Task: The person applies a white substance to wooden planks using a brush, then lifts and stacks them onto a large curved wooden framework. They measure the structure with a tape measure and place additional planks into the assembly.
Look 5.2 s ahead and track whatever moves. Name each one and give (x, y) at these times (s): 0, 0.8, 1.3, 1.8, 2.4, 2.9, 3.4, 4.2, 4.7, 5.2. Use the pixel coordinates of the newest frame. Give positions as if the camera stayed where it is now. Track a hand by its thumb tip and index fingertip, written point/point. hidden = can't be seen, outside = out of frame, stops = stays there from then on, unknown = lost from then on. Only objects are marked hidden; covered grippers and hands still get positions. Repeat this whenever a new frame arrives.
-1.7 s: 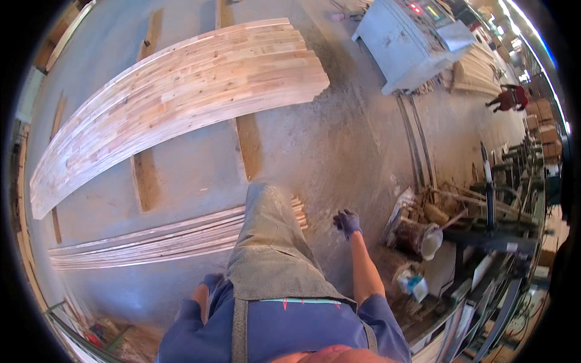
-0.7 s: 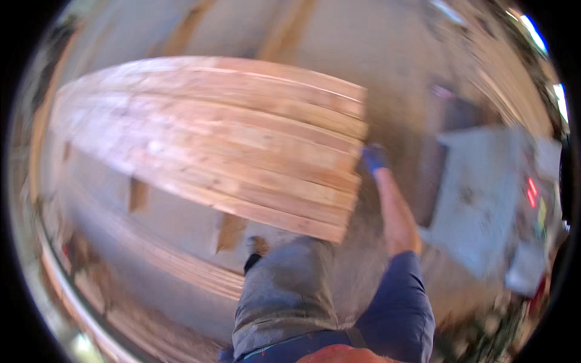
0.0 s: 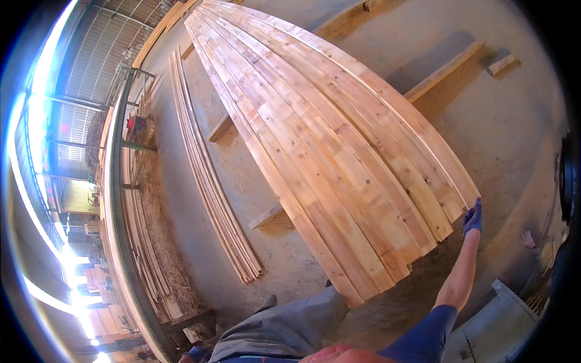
long wooden plank: (363, 75) (220, 158) (178, 215) (185, 202) (165, 191) (166, 182) (141, 183) (132, 224) (138, 240) (156, 268)
left hand: (209, 341)/(216, 345) (224, 265)/(243, 266) (178, 314)/(189, 314) (195, 354)/(202, 354) (166, 317)/(170, 317) (178, 323)/(180, 322) (157, 315)/(157, 311) (156, 331)/(157, 331) (151, 325)/(155, 328) (144, 308)/(148, 312)
right hand: (479, 196)/(475, 206) (257, 330)/(258, 329) (204, 260)/(213, 260) (169, 210)/(174, 213) (157, 224)/(162, 231) (148, 205)/(152, 215) (132, 209)/(136, 219) (121, 241)/(125, 246) (125, 247)/(128, 248) (125, 238)/(126, 237)

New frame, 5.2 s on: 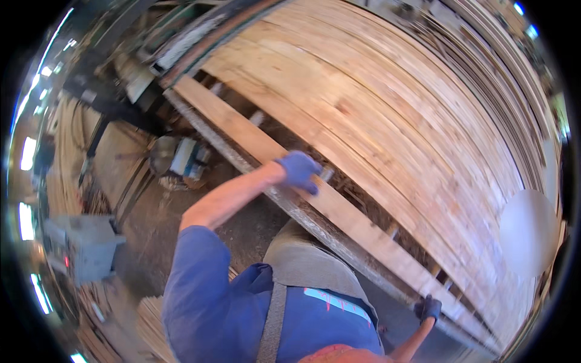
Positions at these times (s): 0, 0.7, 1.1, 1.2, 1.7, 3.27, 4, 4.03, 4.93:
yellow tape measure: hidden hidden (143, 70) (143, 70) (143, 70) (272, 185) (332, 266) (338, 257) (388, 153)
left hand: (301, 198)/(301, 178) (164, 82)/(162, 79) (140, 69)/(136, 70) (139, 71)/(137, 72) (144, 71)/(143, 71) (272, 176)/(269, 180) (292, 107)/(302, 129) (301, 129)/(310, 153) (307, 153)/(318, 169)
right hand: (431, 283)/(425, 285) (317, 166)/(317, 158) (285, 148)/(292, 139) (285, 148)/(291, 138) (278, 150)/(286, 144) (265, 190)/(277, 177) (328, 261)/(336, 257) (332, 254)/(340, 251) (385, 147)/(384, 154)

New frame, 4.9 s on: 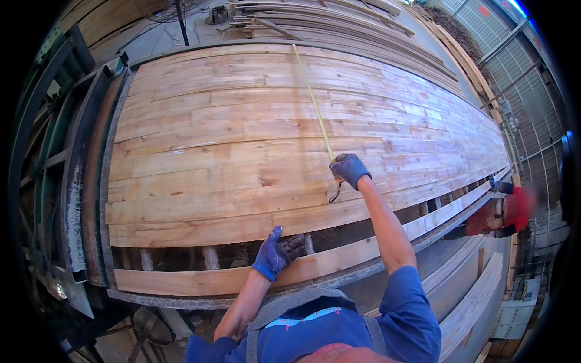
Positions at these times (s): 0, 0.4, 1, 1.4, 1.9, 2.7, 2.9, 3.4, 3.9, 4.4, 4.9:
yellow tape measure: (337, 168) (336, 208) (335, 241) (334, 243) (335, 241) (331, 233) (331, 232) (333, 235) (333, 237) (336, 240) (335, 241)
left hand: (278, 227)/(295, 230) (276, 227)/(294, 229) (273, 226)/(291, 228) (271, 227)/(291, 230) (271, 225)/(289, 228) (271, 221)/(292, 226) (275, 232)/(295, 236) (273, 268)/(273, 260) (284, 243)/(276, 230) (278, 237)/(275, 228) (278, 238)/(276, 229)
right hand: (332, 165)/(333, 170) (334, 205)/(336, 207) (332, 239)/(337, 238) (332, 240)/(336, 238) (333, 239)/(335, 238) (331, 236)/(332, 232) (331, 235)/(332, 231) (331, 238)/(333, 235) (331, 236)/(334, 233) (334, 238)/(338, 237) (333, 240)/(337, 239)

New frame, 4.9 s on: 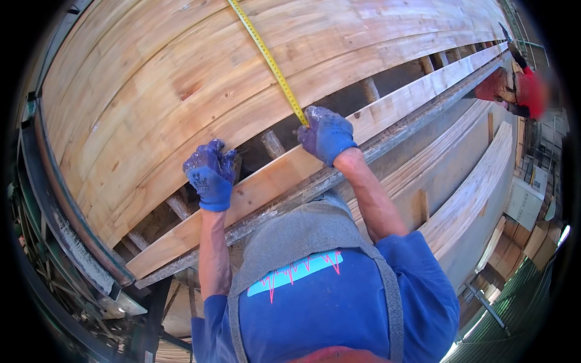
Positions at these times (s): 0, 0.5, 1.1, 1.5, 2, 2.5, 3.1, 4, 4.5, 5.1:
yellow tape measure: (309, 128) (309, 127) (306, 122) (309, 128) (270, 111) (283, 54) (321, 128) (335, 142) (337, 143) (332, 142)
left hand: (231, 152)/(222, 145) (231, 152)/(222, 143) (233, 149)/(222, 142) (233, 146)/(221, 140) (229, 148)/(218, 143) (230, 148)/(221, 145) (230, 149)/(219, 145) (415, 338)/(443, 326) (407, 344)/(431, 332) (387, 305)/(400, 285)
right hand: (304, 127)/(312, 123) (305, 127)/(311, 123) (304, 123)/(310, 117) (302, 124)/(303, 124) (262, 104)/(256, 102) (278, 56)/(284, 50) (316, 130)/(317, 112) (337, 129)/(330, 122) (340, 127)/(332, 121) (336, 127)/(327, 121)

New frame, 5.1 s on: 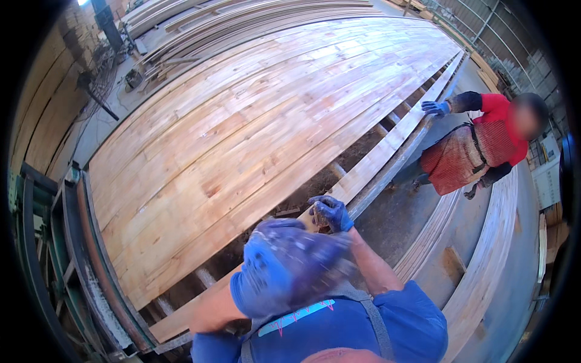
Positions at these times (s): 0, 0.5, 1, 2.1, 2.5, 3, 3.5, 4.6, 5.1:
yellow tape measure: (320, 217) (320, 216) (316, 227) (359, 294) (395, 306) (260, 348) (102, 348) outside outside
left hand: (341, 270)/(341, 248) (257, 264)/(256, 260) (275, 258)/(259, 244) (297, 266)/(285, 250) (389, 312)/(381, 302) (247, 353)/(256, 343) (98, 351)/(100, 347) outside outside
right hand: (318, 204)/(312, 203) (317, 204)/(312, 203) (309, 218)/(302, 215) (355, 292)/(352, 286) (403, 304)/(396, 291) (340, 322)/(333, 308) (310, 318)/(307, 311) outside outside

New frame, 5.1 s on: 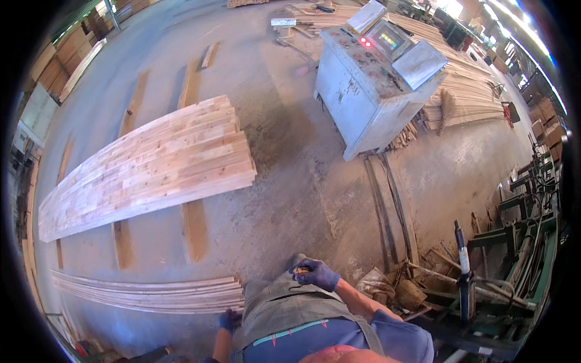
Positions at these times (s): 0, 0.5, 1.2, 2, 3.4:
yellow tape measure: (300, 271) (342, 209) (335, 107) hidden (258, 17)
left hand: (235, 309)/(238, 311) (248, 207)/(249, 210) (245, 117)/(248, 123) (222, 44)/(226, 47) (217, 25)/(216, 28)
right hand: (297, 275)/(294, 271) (335, 206)/(337, 209) (333, 109)/(327, 106) (282, 59)/(284, 62) (257, 17)/(257, 18)

